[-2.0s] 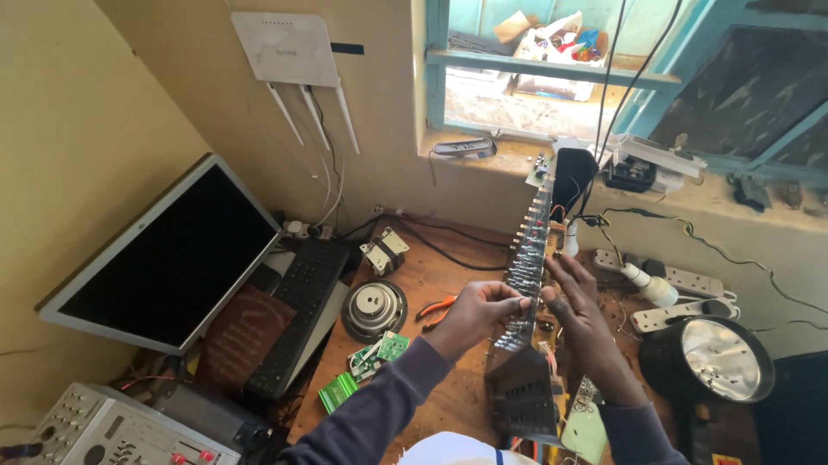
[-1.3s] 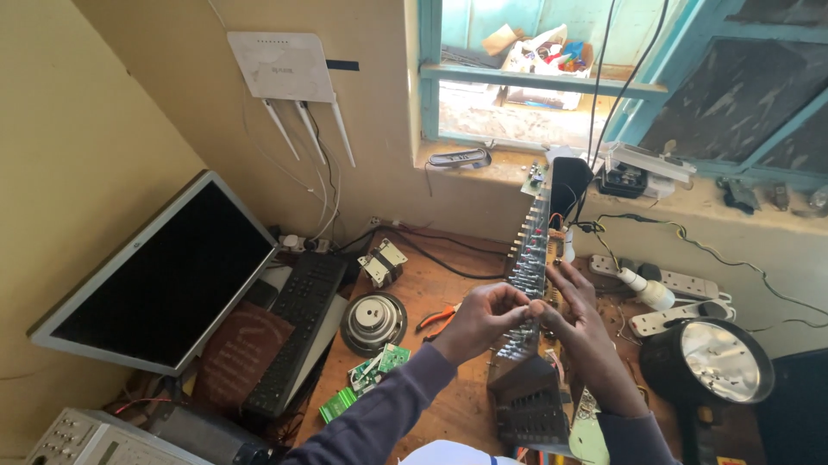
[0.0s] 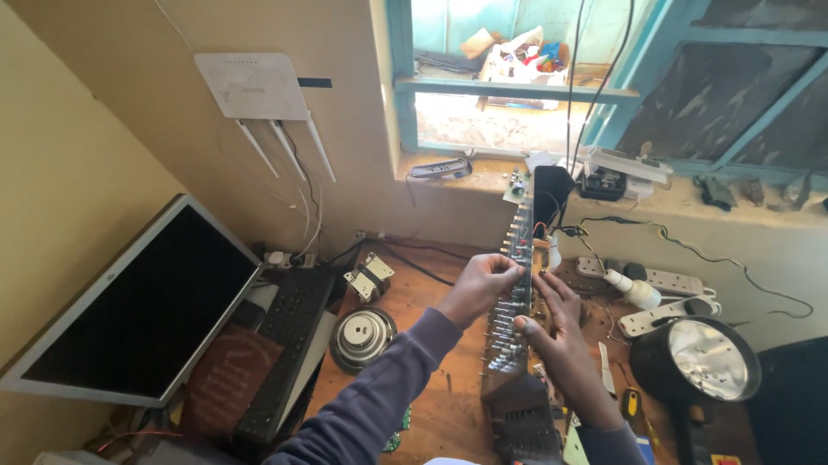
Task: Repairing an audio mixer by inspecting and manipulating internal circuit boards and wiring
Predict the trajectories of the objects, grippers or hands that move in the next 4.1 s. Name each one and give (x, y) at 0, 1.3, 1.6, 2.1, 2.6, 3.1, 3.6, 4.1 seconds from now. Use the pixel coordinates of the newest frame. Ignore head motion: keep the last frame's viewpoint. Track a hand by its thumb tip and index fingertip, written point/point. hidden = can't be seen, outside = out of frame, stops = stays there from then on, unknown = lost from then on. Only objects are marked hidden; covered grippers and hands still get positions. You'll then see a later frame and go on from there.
opened black audio mixer with knob shafts and circuit board: (517, 310) (522, 323) (540, 328) (586, 341) (578, 338) (574, 342) (567, 344) (573, 336)
left hand: (525, 269)/(518, 277) (521, 275)/(516, 262) (522, 294)/(507, 266) (571, 338)/(557, 297) (566, 334)/(559, 294) (562, 332)/(552, 291) stops
right hand: (520, 316)/(531, 275) (596, 335)/(594, 302) (632, 409)/(635, 399) (615, 415)/(610, 406) (608, 407)/(610, 404) (609, 428)/(608, 424) (604, 427)/(606, 422) (602, 401)/(602, 402)

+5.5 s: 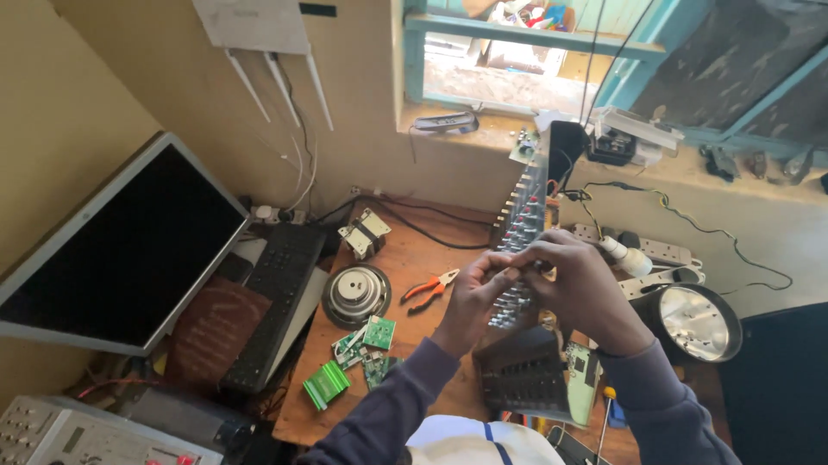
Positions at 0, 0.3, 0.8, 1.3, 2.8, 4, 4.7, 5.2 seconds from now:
opened black audio mixer with knob shafts and circuit board: (528, 274) (516, 272) (520, 260) (521, 249) (522, 252) stops
left hand: (518, 271)/(516, 265) (505, 262)/(507, 265) (497, 272)/(498, 277) (497, 270)/(500, 271) (505, 270)/(507, 271) (520, 275)/(517, 272) (514, 277)/(522, 268) (514, 261)/(506, 270)
right hand: (522, 273)/(514, 267) (514, 272)/(542, 217) (526, 299)/(555, 261) stops

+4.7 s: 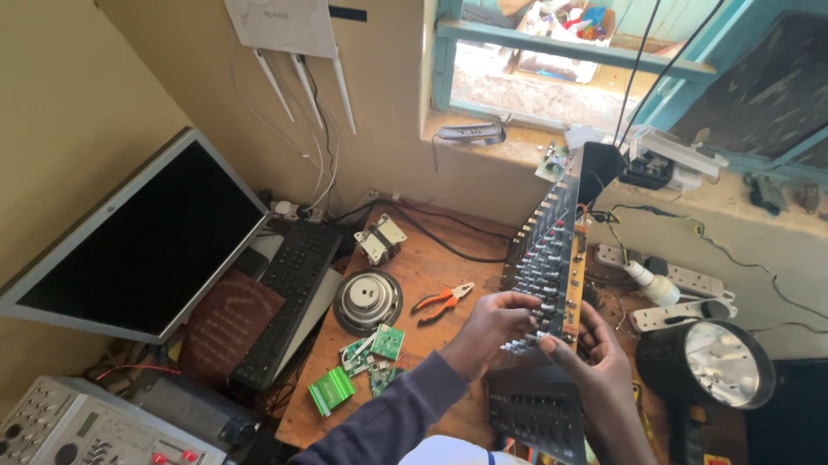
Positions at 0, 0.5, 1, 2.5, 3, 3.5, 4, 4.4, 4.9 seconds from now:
left hand: (531, 317)/(540, 306) (532, 299)/(522, 308) (547, 307)/(534, 322) (541, 319)/(542, 313) (534, 318)/(538, 306) (535, 305)/(529, 315) (547, 305)/(541, 318) stops

